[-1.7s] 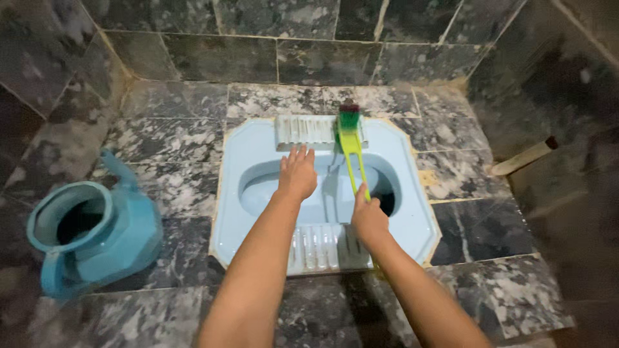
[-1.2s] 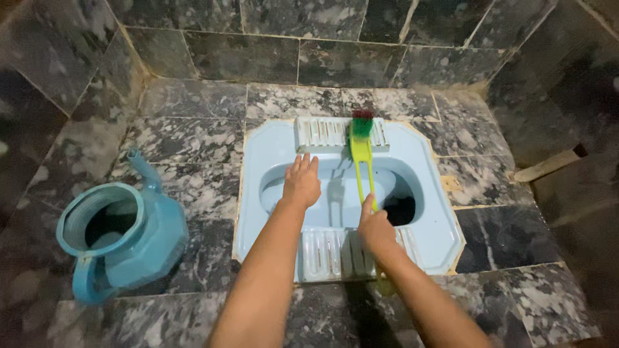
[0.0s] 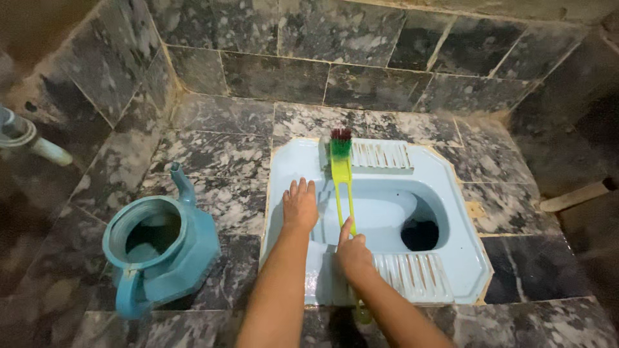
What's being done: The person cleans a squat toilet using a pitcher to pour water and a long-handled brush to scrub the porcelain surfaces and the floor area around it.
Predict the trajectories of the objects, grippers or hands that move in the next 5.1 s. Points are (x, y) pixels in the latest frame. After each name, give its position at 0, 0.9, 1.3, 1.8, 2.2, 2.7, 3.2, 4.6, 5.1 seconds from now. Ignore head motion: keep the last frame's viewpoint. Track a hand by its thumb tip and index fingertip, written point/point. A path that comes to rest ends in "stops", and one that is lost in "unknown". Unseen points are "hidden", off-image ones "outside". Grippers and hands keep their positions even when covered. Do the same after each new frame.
lime-green long-handled toilet brush: (346, 205) (385, 203) (395, 198) (409, 197) (411, 178) (409, 171) (395, 180) (342, 194) (341, 197)
left hand: (309, 204)/(311, 183) (318, 202)/(323, 183) (325, 203)/(329, 185) (330, 203)/(335, 185) (333, 205)/(338, 187) (331, 206)/(336, 186) (317, 209)/(323, 185) (293, 204)/(296, 181) (282, 202)/(283, 181)
right hand: (345, 247)/(354, 220) (399, 246)/(393, 220) (417, 243)/(411, 212) (424, 245)/(420, 213) (417, 219)/(418, 190) (414, 210)/(415, 183) (399, 222)/(401, 195) (346, 237)/(350, 211) (348, 246)/(348, 214)

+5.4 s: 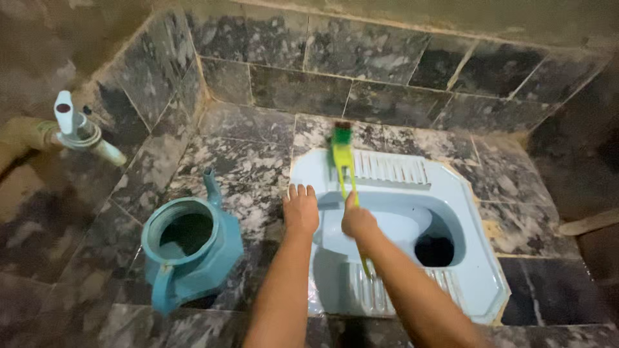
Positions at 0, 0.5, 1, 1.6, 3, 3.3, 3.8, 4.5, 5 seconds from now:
lime-green long-handled toilet brush: (349, 178) (322, 222) (313, 230) (321, 218) (354, 173) (400, 210) (401, 189) (434, 215) (442, 186)
left hand: (310, 205)/(309, 188) (288, 200)/(283, 189) (284, 197)/(280, 187) (285, 198)/(282, 187) (318, 208)/(319, 191) (322, 205)/(323, 190) (336, 208)/(337, 193) (348, 213)/(351, 198) (353, 211)/(356, 197)
right hand: (351, 220)/(356, 192) (324, 272)/(331, 239) (323, 287)/(325, 250) (324, 269)/(335, 239) (366, 204)/(365, 180) (418, 259)/(413, 225) (413, 235)/(413, 205) (453, 266)/(445, 229) (448, 228)/(444, 195)

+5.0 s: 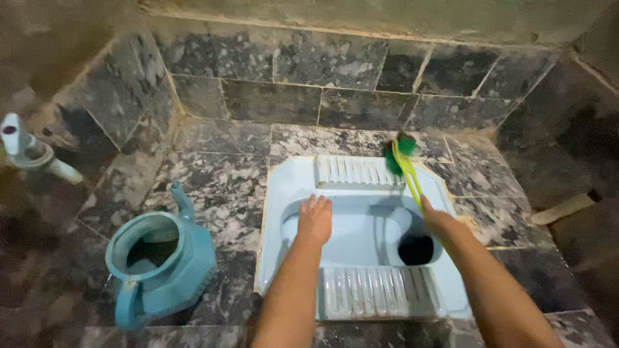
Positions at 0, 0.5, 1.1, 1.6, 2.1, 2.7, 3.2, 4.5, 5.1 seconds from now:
lime-green long-handled toilet brush: (414, 183) (428, 191) (424, 188) (431, 193) (439, 206) (445, 202) (457, 206) (422, 195) (313, 223)
left hand: (325, 215)/(327, 200) (333, 219)/(338, 202) (336, 216)/(340, 203) (332, 221)/(337, 207) (339, 220)/(344, 205) (325, 214)/(331, 198) (315, 211)/(321, 195) (307, 214)/(313, 198) (276, 209)/(282, 189)
right hand: (424, 223)/(417, 191) (432, 232)/(434, 199) (435, 227)/(431, 198) (448, 233)/(440, 203) (469, 249)/(450, 218) (460, 240)/(449, 209) (464, 249)/(460, 217) (417, 226)/(425, 206) (288, 247)/(311, 240)

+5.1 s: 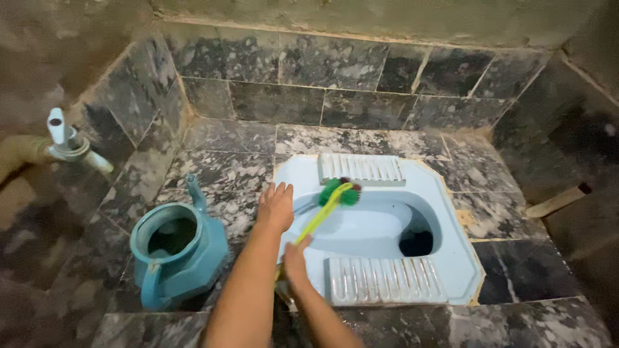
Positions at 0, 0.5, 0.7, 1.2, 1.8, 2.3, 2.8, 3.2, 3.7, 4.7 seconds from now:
lime-green long-handled toilet brush: (317, 219) (323, 216) (303, 225) (311, 228) (359, 222) (312, 225) (320, 202) (354, 189) (372, 196) (410, 199)
left hand: (284, 204)/(289, 186) (289, 204)/(284, 190) (296, 201)/(285, 190) (293, 202)/(280, 189) (293, 202)/(280, 190) (279, 204)/(278, 189) (302, 207)/(303, 192) (333, 197)/(329, 179) (368, 207)/(375, 199) (359, 210)/(364, 196)
right hand: (293, 242)/(315, 236) (314, 233)/(326, 229) (283, 257)/(300, 246) (281, 260)/(308, 244) (341, 223)/(335, 229) (303, 263)/(320, 241) (327, 241)/(330, 214) (363, 228)/(366, 202) (393, 241)/(386, 213) (434, 244)/(420, 214)

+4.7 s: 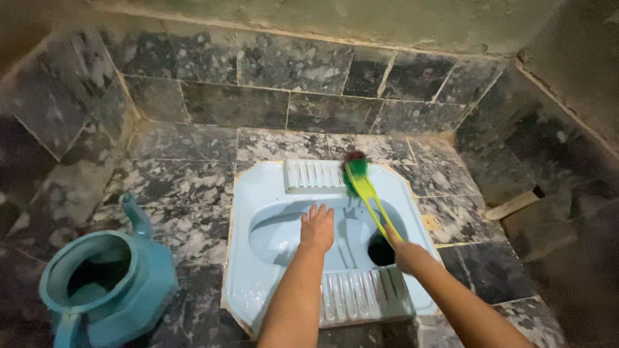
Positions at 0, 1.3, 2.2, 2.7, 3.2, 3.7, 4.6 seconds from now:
lime-green long-handled toilet brush: (378, 210) (422, 221) (424, 299) (433, 324) (440, 330) (445, 336) (386, 334)
left hand: (325, 225)/(330, 209) (397, 260)/(395, 243) (380, 307)/(378, 280) (365, 323)/(363, 294) (355, 333)/(357, 302) (342, 338)/(345, 305) outside/(316, 317)
right hand: (403, 257)/(388, 226) (438, 262)/(440, 234) outside/(451, 316) outside/(456, 347) outside/(459, 346) outside/(461, 346) outside

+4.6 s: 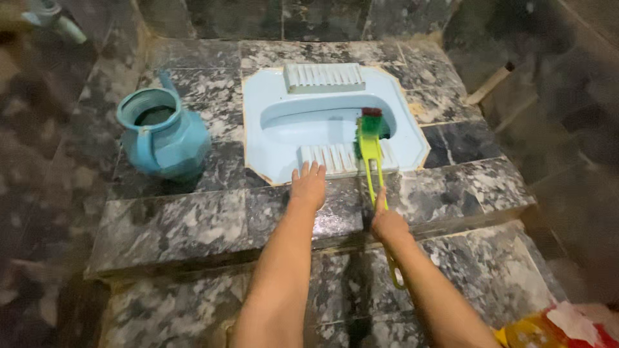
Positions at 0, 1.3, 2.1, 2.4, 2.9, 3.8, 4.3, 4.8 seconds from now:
lime-green long-handled toilet brush: (375, 174) (334, 185) (362, 178) (386, 207) (395, 201) (395, 193) (366, 203) (343, 202)
left hand: (320, 186)/(323, 167) (288, 188)/(290, 169) (299, 186)/(305, 167) (303, 186)/(309, 168) (306, 194)/(312, 170) (305, 195)/(310, 170) (297, 191)/(302, 170) (291, 192)/(294, 169)
right hand: (382, 221)/(390, 186) (350, 229)/(350, 196) (373, 218)/(375, 188) (400, 257)/(398, 219) (408, 253)/(408, 216) (407, 247)/(409, 212) (377, 259)/(382, 219) (353, 258)/(359, 218)

